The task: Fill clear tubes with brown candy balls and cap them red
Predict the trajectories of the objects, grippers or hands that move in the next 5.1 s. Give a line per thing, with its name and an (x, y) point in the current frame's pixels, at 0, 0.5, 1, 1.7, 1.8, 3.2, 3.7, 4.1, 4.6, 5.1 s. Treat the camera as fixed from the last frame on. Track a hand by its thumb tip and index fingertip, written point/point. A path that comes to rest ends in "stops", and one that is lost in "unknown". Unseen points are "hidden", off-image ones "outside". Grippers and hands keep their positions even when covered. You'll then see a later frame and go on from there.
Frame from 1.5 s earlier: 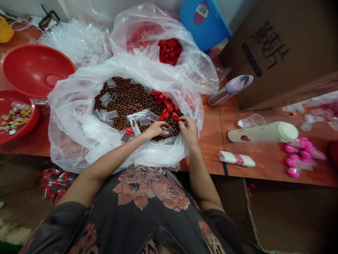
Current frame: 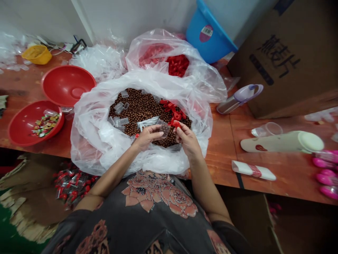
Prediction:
clear candy tube: (164, 130) (163, 133) (164, 135) (157, 139) (157, 139) (136, 141) stops
red flip cap: (175, 123) (170, 126) (167, 129) (161, 133) (161, 133) (140, 137) stops
clear candy tube: hidden hidden hidden hidden hidden (155, 128) (155, 128) (158, 137) (174, 131) (164, 133)
red flip cap: hidden hidden hidden hidden hidden hidden (170, 126) (176, 120) (192, 120) (180, 121)
left hand: (165, 133)/(166, 127) (164, 136)/(166, 130) (164, 134)/(165, 130) (158, 125)/(165, 123) (159, 126)/(165, 124) (140, 129)/(142, 130) (150, 130)/(152, 128) (159, 138)/(158, 138) (175, 133)/(172, 131) (165, 137)/(167, 133)
right hand: (177, 127)/(173, 121) (171, 130)/(166, 122) (160, 140)/(163, 124) (162, 140)/(164, 129) (168, 133)/(168, 129) (166, 137)/(164, 128) (172, 129)/(169, 124) (176, 124)/(174, 123) (195, 125)/(195, 118) (182, 128)/(179, 122)

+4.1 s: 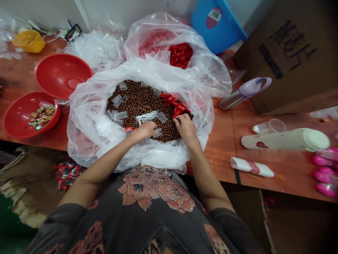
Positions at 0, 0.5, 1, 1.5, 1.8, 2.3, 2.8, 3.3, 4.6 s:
clear candy tube: (157, 132) (174, 126) (164, 128) (173, 126) (173, 127) (169, 126) (168, 127) (166, 130) (159, 140)
red flip cap: (176, 115) (193, 115) (180, 116) (195, 122) (191, 124) (189, 122) (181, 122) (171, 125) (160, 133)
left hand: (158, 133)/(157, 133) (174, 128)/(172, 126) (164, 132)/(166, 128) (173, 129)/(174, 128) (172, 130)/(173, 125) (169, 129)/(169, 124) (168, 131)/(168, 126) (166, 134)/(168, 128) (159, 124)/(168, 128)
right hand: (175, 119)/(174, 118) (195, 120)/(196, 113) (182, 123)/(179, 117) (192, 126)/(195, 117) (189, 126)/(192, 123) (186, 123)/(188, 119) (184, 123)/(186, 119) (175, 128)/(172, 124) (155, 146)/(159, 137)

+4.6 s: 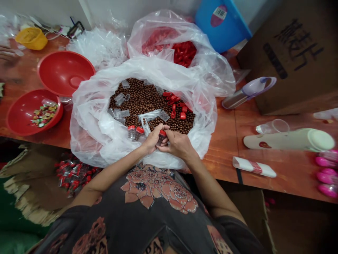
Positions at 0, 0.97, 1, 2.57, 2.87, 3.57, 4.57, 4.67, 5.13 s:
red-capped candy tube: (132, 132) (132, 132) (132, 132) (28, 168) hidden hidden hidden hidden hidden
clear candy tube: hidden hidden hidden (139, 135) (139, 135) (139, 130) (182, 127) (183, 126) (172, 119)
left hand: (162, 123)/(171, 127) (163, 123)/(164, 136) (163, 124)/(165, 136) (46, 157)/(33, 158) unknown
right hand: (157, 145)/(162, 136) (157, 145)/(161, 127) (157, 145)/(160, 128) (157, 140)/(155, 142) (155, 139)/(153, 140) (151, 151)/(150, 154) (176, 139)/(172, 137) (184, 134)/(180, 131) (188, 119)/(183, 115)

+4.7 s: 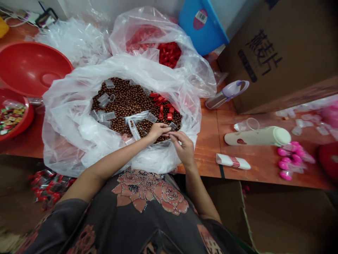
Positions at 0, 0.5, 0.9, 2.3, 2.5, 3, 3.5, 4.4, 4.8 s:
clear candy tube: (171, 128) (159, 122) (147, 116) (148, 125) (149, 127) (150, 130) (148, 137) (147, 138) (148, 140)
red flip cap: hidden (170, 117) hidden (166, 120) (163, 120) (155, 126) (150, 129) (149, 131) (148, 132)
left hand: (173, 128)/(169, 128) (160, 126)/(157, 122) (148, 122)/(147, 116) (147, 131)/(149, 123) (149, 133)/(151, 126) (150, 135)/(150, 129) (147, 126)/(152, 129) (143, 121)/(157, 131) (147, 123)/(151, 137)
right hand: (172, 136)/(168, 134) (175, 121)/(171, 117) (160, 116)/(158, 110) (164, 119)/(168, 111) (164, 117)/(169, 119) (158, 125)/(156, 124) (146, 143)/(146, 126) (149, 136)/(149, 125) (143, 145)/(146, 127)

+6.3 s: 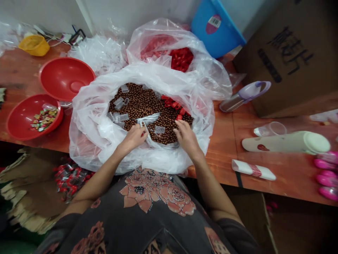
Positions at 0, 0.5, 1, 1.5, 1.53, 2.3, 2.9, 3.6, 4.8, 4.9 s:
clear candy tube: (149, 142) (142, 139) (135, 137) stops
red flip cap: (151, 136) (145, 135) (140, 134) stops
clear candy tube: (160, 130) (161, 132) (163, 127) (178, 131) (178, 131) (158, 121) (156, 126) (161, 133) (159, 138) (159, 138)
red flip cap: hidden hidden hidden hidden hidden (174, 118) (171, 123) (167, 125) (161, 134) (163, 134)
red flip cap: hidden hidden hidden hidden hidden hidden (177, 116) (179, 123) (166, 129) (169, 129)
left hand: (149, 131)/(148, 134) (161, 133)/(163, 131) (164, 127)/(160, 124) (177, 134)/(175, 128) (177, 134)/(175, 128) (160, 128)/(160, 119) (157, 129)/(158, 123) (163, 136)/(164, 131) (164, 137)/(165, 133) (164, 137)/(165, 134)
right hand: (173, 131)/(172, 121) (177, 121)/(176, 119) (177, 123)/(175, 117) (185, 118)/(178, 112) (185, 118)/(178, 112) (173, 119)/(175, 114) (173, 120)/(176, 114) (171, 121)/(174, 122) (168, 131)/(163, 129) (173, 127)/(167, 124)

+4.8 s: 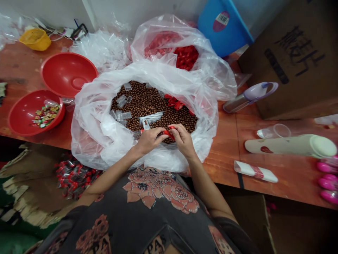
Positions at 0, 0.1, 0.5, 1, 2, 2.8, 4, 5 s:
clear candy tube: (163, 137) (163, 137) (163, 136) (161, 140) (159, 141) hidden hidden (136, 136)
red flip cap: (165, 133) (167, 133) (165, 130) (163, 132) (161, 134) hidden hidden (142, 133)
red flip cap: (172, 128) (175, 128) (171, 126) (171, 126) (171, 126) (171, 126) hidden (193, 129)
clear candy tube: hidden hidden hidden hidden hidden hidden (162, 129) (176, 132)
left hand: (168, 136)/(169, 132) (168, 136)/(169, 133) (165, 132)/(166, 129) (159, 123)/(169, 129) (159, 122)/(164, 140) (148, 126)/(153, 128) (164, 133)/(166, 128) (180, 134)/(178, 132)
right hand: (172, 130)/(167, 127) (178, 126)/(171, 123) (168, 136)/(166, 123) (158, 146)/(161, 130) (156, 149)/(160, 128) (163, 141)/(165, 123) unknown

